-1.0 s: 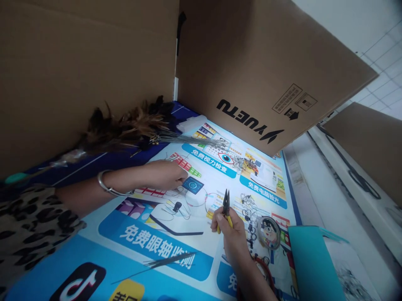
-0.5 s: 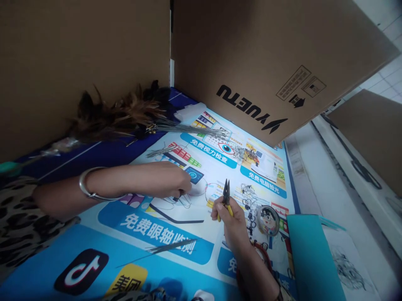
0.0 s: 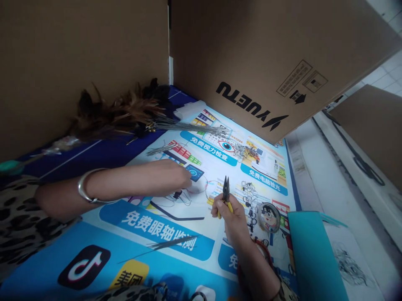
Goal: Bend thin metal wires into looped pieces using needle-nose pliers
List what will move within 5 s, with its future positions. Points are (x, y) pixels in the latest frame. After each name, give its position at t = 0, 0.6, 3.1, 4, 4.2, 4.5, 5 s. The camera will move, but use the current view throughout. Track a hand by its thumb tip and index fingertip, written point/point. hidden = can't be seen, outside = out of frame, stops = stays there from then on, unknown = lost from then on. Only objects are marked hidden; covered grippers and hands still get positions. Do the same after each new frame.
thin looped metal wire: (210, 191) (210, 190) (209, 190) (213, 195) (217, 197) (216, 196) (219, 199)
left hand: (180, 184)/(180, 192) (187, 198)/(184, 206) (181, 196)/(181, 197) (206, 191)/(205, 194) (213, 192)/(211, 194) (212, 195)/(208, 195) (221, 198)/(215, 200)

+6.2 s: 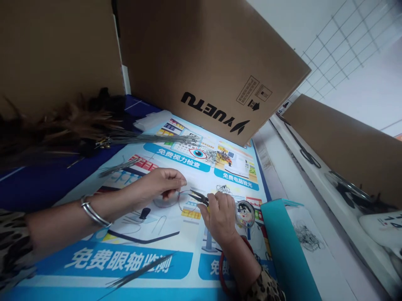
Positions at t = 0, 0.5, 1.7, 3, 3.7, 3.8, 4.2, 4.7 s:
yellow-handled needle-nose pliers: (202, 199) (199, 201) (196, 205) (195, 205) (195, 206) stops
left hand: (189, 181)/(184, 186) (188, 183)/(183, 188) (189, 187)/(184, 190) (187, 189)/(182, 192) (186, 192)/(183, 195) (184, 193)/(183, 198) (184, 198)/(180, 205) (184, 197)/(180, 203)
right hand: (200, 204)/(207, 196) (200, 206)/(205, 198) (202, 207)/(204, 199) (205, 205)/(203, 201) (196, 209)/(202, 206) stops

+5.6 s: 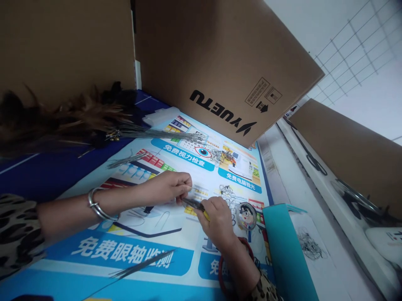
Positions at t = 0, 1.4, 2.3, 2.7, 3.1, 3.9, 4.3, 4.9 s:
thin looped metal wire: (190, 194) (190, 192) (188, 196) (188, 196) (188, 197) (188, 196) (186, 196) (175, 194)
left hand: (190, 189)/(187, 192) (195, 184)/(189, 188) (196, 192)/(189, 195) (196, 193)/(189, 195) (195, 194)/(189, 196) (190, 188)/(189, 194) (188, 191)/(187, 198) (188, 180)/(186, 186)
right hand: (197, 209)/(201, 208) (202, 207)/(205, 200) (200, 209)/(198, 202) (201, 208)/(198, 203) (202, 207)/(198, 202) (192, 209)/(198, 205) (190, 211)/(196, 210) (191, 210)/(196, 208)

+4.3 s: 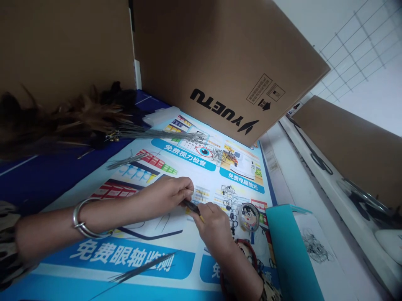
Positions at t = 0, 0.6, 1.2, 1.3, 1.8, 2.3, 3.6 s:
thin looped metal wire: (187, 197) (176, 195) (180, 195) (180, 196) (179, 198) (169, 189) (170, 195)
left hand: (188, 192)/(188, 200) (188, 181)/(186, 187) (190, 189)/(185, 194) (190, 190)/(185, 194) (189, 192)/(185, 196) (163, 181)/(161, 184) (143, 209)/(140, 215)

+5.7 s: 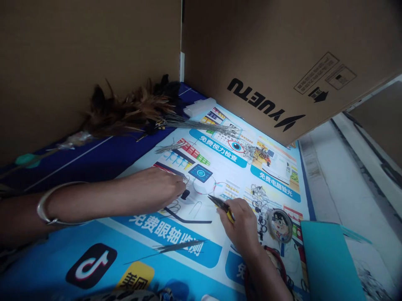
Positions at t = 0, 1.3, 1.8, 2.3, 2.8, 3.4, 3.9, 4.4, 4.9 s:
yellow-handled needle-nose pliers: (221, 205) (219, 206) (227, 199) (227, 201) (229, 202) (229, 203) (226, 206) (225, 208) (223, 208)
thin looped metal wire: (202, 186) (207, 187) (221, 190) (219, 189) (220, 192) stops
left hand: (172, 192)/(173, 198) (198, 186)/(200, 189) (224, 185)/(216, 186) (217, 188)/(216, 190) (221, 191)/(219, 195) (227, 189)/(217, 194) (225, 191)/(215, 195) (226, 194)/(215, 196) (224, 195)/(215, 196)
right hand: (221, 208)/(224, 205) (220, 211)/(222, 206) (228, 205)/(230, 201) (229, 205)/(234, 200) (230, 206)/(237, 201) (234, 206)/(236, 201) (235, 207)/(235, 203) (233, 208)/(233, 204) (230, 209)/(232, 207)

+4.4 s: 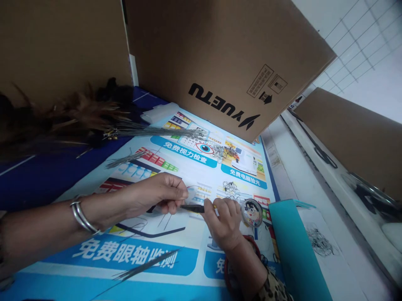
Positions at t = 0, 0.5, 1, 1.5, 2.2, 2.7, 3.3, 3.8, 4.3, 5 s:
yellow-handled needle-nose pliers: (196, 208) (195, 209) (193, 214) (196, 209) (192, 210) (188, 211) (189, 212) (189, 212) (193, 215) (193, 211)
left hand: (193, 194)/(183, 199) (192, 196)/(184, 199) (183, 202)/(184, 210) (186, 198)/(185, 205) (195, 191)/(182, 199) stops
right hand: (205, 207)/(204, 203) (202, 208)/(204, 206) (193, 218)/(199, 215) (197, 214)/(199, 211) (203, 208)/(201, 203) (202, 208)/(197, 205) (201, 208)/(198, 207) (192, 217)/(197, 214) (190, 218)/(195, 213) (190, 217)/(194, 210)

